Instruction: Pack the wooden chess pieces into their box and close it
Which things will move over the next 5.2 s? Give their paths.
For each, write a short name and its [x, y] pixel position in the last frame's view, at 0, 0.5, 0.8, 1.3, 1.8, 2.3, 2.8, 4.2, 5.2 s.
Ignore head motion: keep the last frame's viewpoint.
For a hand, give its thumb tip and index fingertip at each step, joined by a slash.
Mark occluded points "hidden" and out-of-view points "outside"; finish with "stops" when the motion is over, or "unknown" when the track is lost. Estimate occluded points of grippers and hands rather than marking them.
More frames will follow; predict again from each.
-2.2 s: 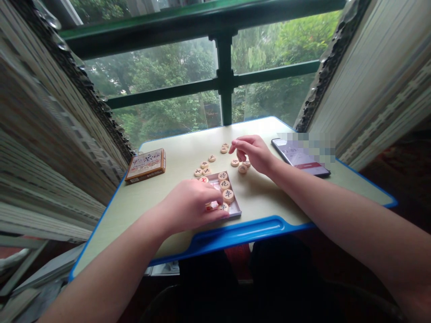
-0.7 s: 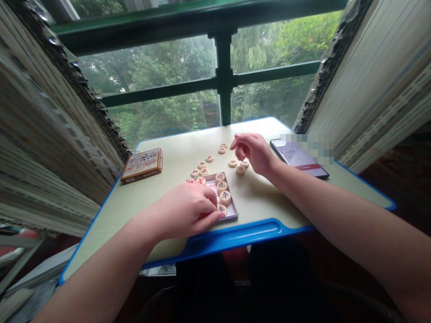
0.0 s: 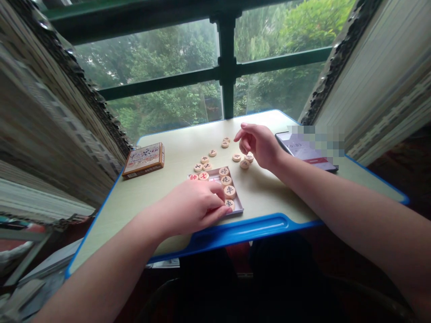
wooden chess piece, black horse character: [249, 158] [249, 158] [249, 158] [249, 158] [249, 157] [249, 156] hidden [238, 198] [235, 202]
left hand: [230, 208]/[217, 218] [232, 208]/[221, 217] [233, 207]/[223, 215] [234, 210]/[229, 215] [217, 177]/[216, 185] [192, 153]/[193, 162] [210, 164]/[215, 156] [208, 165]/[209, 159] [198, 157]/[193, 169]
right hand: [239, 119]/[237, 139] [241, 116]/[240, 136] [241, 118]/[239, 136] [241, 117]/[241, 136] [229, 150]/[234, 153] [254, 160]/[247, 158] [246, 159]/[246, 158] [242, 205]/[238, 197] [235, 212]/[231, 199]

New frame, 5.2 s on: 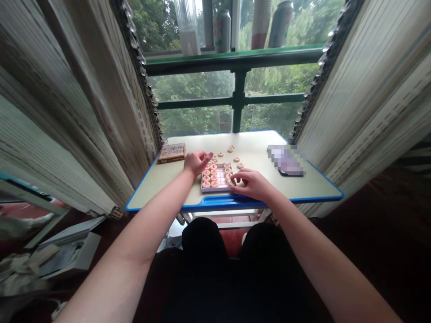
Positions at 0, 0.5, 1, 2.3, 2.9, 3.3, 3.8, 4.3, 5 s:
left hand: [213, 153]/[207, 161] [212, 151]/[207, 161] [210, 150]/[207, 160] [213, 153]/[206, 163] [213, 150]/[213, 154] [214, 147]/[216, 150] [217, 149]/[217, 154] [214, 150]/[214, 154] [219, 152]/[219, 148]
right hand: [232, 186]/[230, 180] [230, 187]/[225, 183] [231, 183]/[227, 182] [234, 178]/[230, 179] [234, 176]/[231, 177] [232, 144]/[227, 145] [225, 158]/[220, 157] [227, 153]/[223, 148] [218, 146]/[221, 147]

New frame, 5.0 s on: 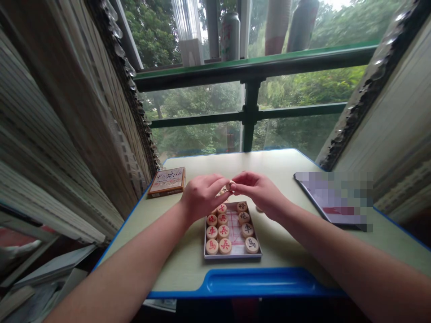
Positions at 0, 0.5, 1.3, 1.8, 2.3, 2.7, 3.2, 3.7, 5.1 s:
wooden chess piece, black character: [230, 187] [230, 193] [232, 201] [232, 205] [232, 207] [232, 209] [233, 210] hidden [233, 211]
left hand: [230, 190]/[229, 183] [231, 197]/[230, 191] [235, 205]/[234, 200] [235, 207]/[234, 203] [234, 210]/[235, 206] [235, 213]/[236, 207] [234, 217]/[233, 221] [232, 223]/[235, 225] [238, 223]/[232, 222]
right hand: [228, 185]/[232, 183] [251, 165]/[249, 169] [252, 164]/[253, 168] [248, 168]/[250, 174] [248, 168]/[250, 175] [248, 170]/[249, 175] [246, 171]/[247, 178] stops

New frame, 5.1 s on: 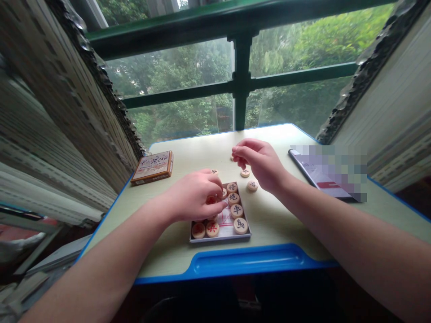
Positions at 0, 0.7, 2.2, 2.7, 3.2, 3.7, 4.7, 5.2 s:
wooden chess piece, black advisor character: hidden [205, 179] [204, 178] [205, 173] [216, 185] [221, 188] stops
wooden chess piece, black character: hidden [221, 176] [228, 172] [230, 173] [227, 174] stops
left hand: [226, 204]/[221, 204] [195, 178]/[205, 174] [203, 179]/[206, 176] [208, 176]/[207, 172] [220, 189]/[219, 183] [222, 193]/[222, 187] stops
right hand: [233, 149]/[234, 156] [231, 167]/[217, 172] [233, 169]/[225, 172] [235, 169]/[227, 172] [234, 171]/[225, 172] [232, 173]/[225, 172] [233, 172]/[225, 172] [229, 171]/[223, 172]

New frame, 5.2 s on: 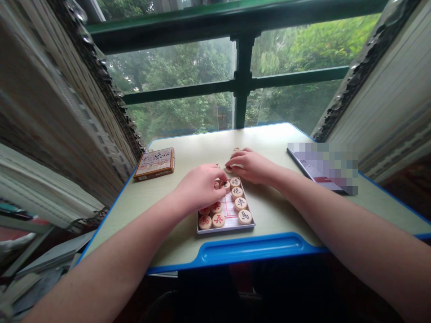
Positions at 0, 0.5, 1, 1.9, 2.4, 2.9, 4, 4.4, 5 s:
wooden chess piece, black character: [229, 169] [230, 168] [232, 163] [223, 165] [225, 184] [228, 185] [228, 196] stops
left hand: [230, 186]/[227, 185] [228, 186]/[226, 182] [220, 169]/[221, 164] [226, 170]/[224, 162] [229, 187]/[226, 179] [229, 189]/[226, 185] [229, 193]/[225, 193] [225, 192]/[224, 195] [234, 206]/[225, 214]
right hand: [232, 167]/[225, 168] [232, 168]/[226, 166] [229, 165]/[231, 163] [224, 163]/[226, 162] [233, 149]/[232, 154] [231, 151]/[231, 157] [233, 148]/[233, 154] [234, 147]/[234, 153] [236, 144]/[234, 152]

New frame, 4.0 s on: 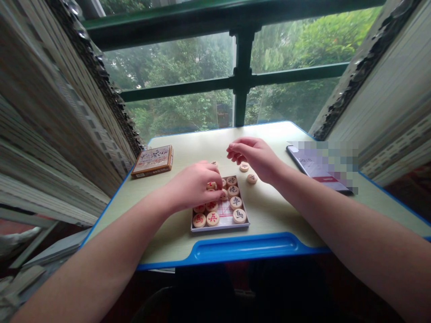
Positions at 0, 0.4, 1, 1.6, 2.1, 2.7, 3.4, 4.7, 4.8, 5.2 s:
round wooden chess piece: [244, 167] [244, 167] [244, 167] [244, 167] [244, 167] [244, 167] [244, 167] [243, 167] [241, 163] [224, 183]
left hand: [224, 191]/[220, 192] [220, 190]/[219, 193] [228, 204]/[219, 212] [231, 212]/[226, 209] [230, 208]/[222, 212] [230, 210]/[222, 211] [229, 205]/[223, 206] [221, 183]/[221, 187] [218, 182]/[223, 183] [208, 169]/[214, 173]
right hand: [228, 146]/[229, 152] [229, 145]/[229, 151] [231, 142]/[229, 150] [233, 140]/[232, 147] [234, 138]/[234, 146] [235, 137]/[234, 145] [236, 143]/[235, 152] [243, 168]/[246, 165] [241, 165]/[243, 162] [225, 189]/[223, 185]

